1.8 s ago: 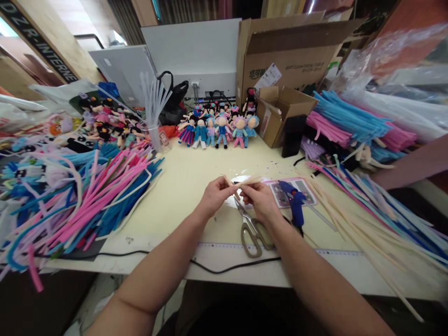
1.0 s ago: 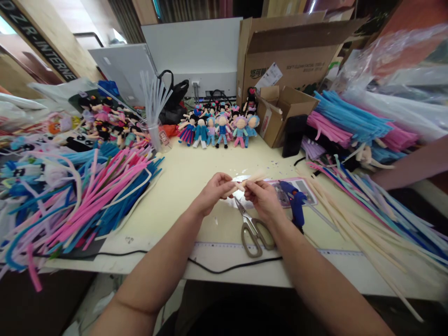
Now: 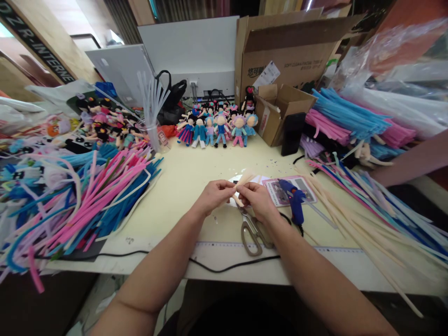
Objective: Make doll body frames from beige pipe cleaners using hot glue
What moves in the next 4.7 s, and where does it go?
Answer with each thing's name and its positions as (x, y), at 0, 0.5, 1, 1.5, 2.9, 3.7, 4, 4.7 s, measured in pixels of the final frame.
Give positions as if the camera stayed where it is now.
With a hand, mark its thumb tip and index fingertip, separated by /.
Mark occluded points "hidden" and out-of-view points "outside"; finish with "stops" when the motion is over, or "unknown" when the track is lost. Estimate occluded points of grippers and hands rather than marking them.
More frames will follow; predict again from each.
beige pipe cleaner doll frame: (237, 187) (233, 185) (232, 184) (230, 187) (225, 186) stops
blue hot glue gun: (295, 198) (295, 198) (296, 200) (304, 189) (257, 191) stops
left hand: (238, 190)/(238, 191) (234, 186)/(233, 187) (234, 187)/(233, 187) (233, 188)/(234, 188) (228, 184)/(230, 184) stops
right hand: (237, 186)/(241, 194) (240, 185)/(236, 191) (288, 216)/(303, 223) (291, 190)/(290, 191) (247, 196)/(255, 197) stops

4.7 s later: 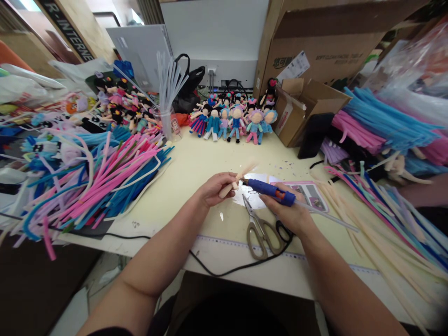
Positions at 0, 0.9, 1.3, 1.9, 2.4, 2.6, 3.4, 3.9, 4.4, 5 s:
blue hot glue gun: (274, 192) (273, 192) (273, 191) (272, 192) (270, 192) (270, 192) (315, 196) (319, 209) stops
black-handled scissors: (282, 230) (282, 230) (282, 230) (282, 230) (282, 230) (282, 230) (282, 230) (282, 230) (269, 218) (260, 212)
left hand: (238, 182)/(241, 179) (237, 182)/(242, 179) (237, 181)/(241, 179) (238, 181)/(240, 178) (239, 181)/(241, 179) (239, 181)/(241, 179) (236, 180)/(239, 175) (238, 182)/(243, 177) (237, 182)/(240, 178) (232, 177)/(234, 173)
right hand: (261, 195)/(267, 198) (262, 195)/(268, 199) (262, 194)/(267, 198) (261, 194)/(270, 200) (260, 195)/(271, 201) (260, 196)/(271, 201) (299, 196)/(300, 192) (318, 222)/(325, 227) (273, 207)/(274, 208) (256, 193)/(254, 182)

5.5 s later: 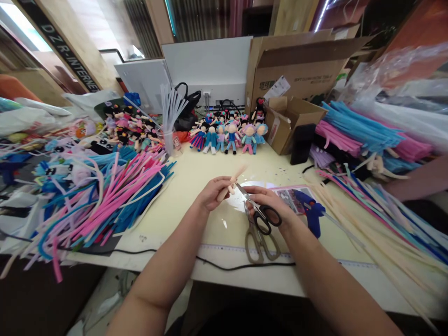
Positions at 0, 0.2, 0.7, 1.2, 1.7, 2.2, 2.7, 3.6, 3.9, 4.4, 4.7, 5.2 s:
beige pipe cleaner doll frame: (232, 182) (232, 182) (231, 181) (232, 181) (233, 181) (235, 181) (238, 180) (243, 181) (242, 180) (231, 182) (232, 183) (236, 186)
black-handled scissors: (259, 209) (263, 209) (265, 209) (262, 210) (261, 211) (259, 210) (256, 209) (263, 204) (262, 205) (263, 203) (251, 194) (251, 200)

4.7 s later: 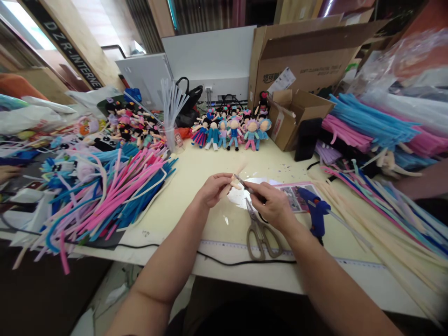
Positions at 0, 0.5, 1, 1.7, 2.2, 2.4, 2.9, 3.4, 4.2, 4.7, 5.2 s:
beige pipe cleaner doll frame: (233, 180) (237, 182) (236, 182) (244, 190) (243, 192) (242, 191) (242, 191) (242, 191) (249, 195) (249, 188) (230, 180)
black-handled scissors: (252, 191) (253, 197) (254, 194) (276, 228) stops
left hand: (234, 181)/(236, 179) (237, 185)/(237, 181) (237, 184)/(237, 180) (242, 191)/(241, 178) (244, 190)/(242, 181) (242, 185)/(240, 187) (244, 184)/(240, 191) (245, 185)/(242, 190) (248, 188)/(248, 192) (250, 188)/(254, 192) (234, 171)/(235, 177)
right hand: (253, 195)/(243, 183) (253, 198)/(244, 188) (252, 197)/(242, 186) (266, 187)/(259, 181) (246, 198)/(248, 203) (245, 197)/(247, 201) (239, 199)/(243, 204) (240, 197)/(244, 204) (246, 189)/(244, 198) (246, 188)/(241, 205) (284, 224)/(293, 243)

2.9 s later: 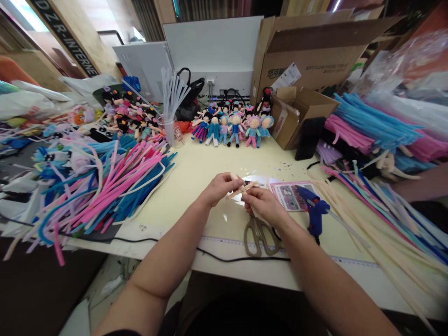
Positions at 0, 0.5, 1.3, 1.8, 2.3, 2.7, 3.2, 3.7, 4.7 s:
beige pipe cleaner doll frame: (242, 189) (243, 188) (249, 192) (249, 185) (231, 177) (235, 178) (233, 176) (232, 174) (240, 172)
black-handled scissors: (275, 230) (275, 230) (275, 230) (275, 230) (275, 230) (275, 230) (275, 230) (260, 235) (261, 230)
large grey-handled scissors: (255, 230) (255, 230) (255, 230) (255, 230) (255, 230) (255, 230) (255, 230) (239, 230) (240, 228)
left hand: (245, 182)/(240, 188) (245, 182)/(242, 187) (248, 185)/(248, 190) (251, 185)/(255, 189) (235, 167)/(235, 173) (240, 177)/(242, 172) (239, 177)/(240, 173) (237, 176)/(239, 172) (241, 175)/(244, 175)
right hand: (239, 196)/(243, 201) (240, 194)/(243, 201) (247, 186)/(244, 196) (247, 185)/(241, 202) (285, 222)/(293, 241) (319, 236)/(312, 229) (291, 211)/(290, 211) (261, 206)/(259, 207) (304, 205)/(315, 202)

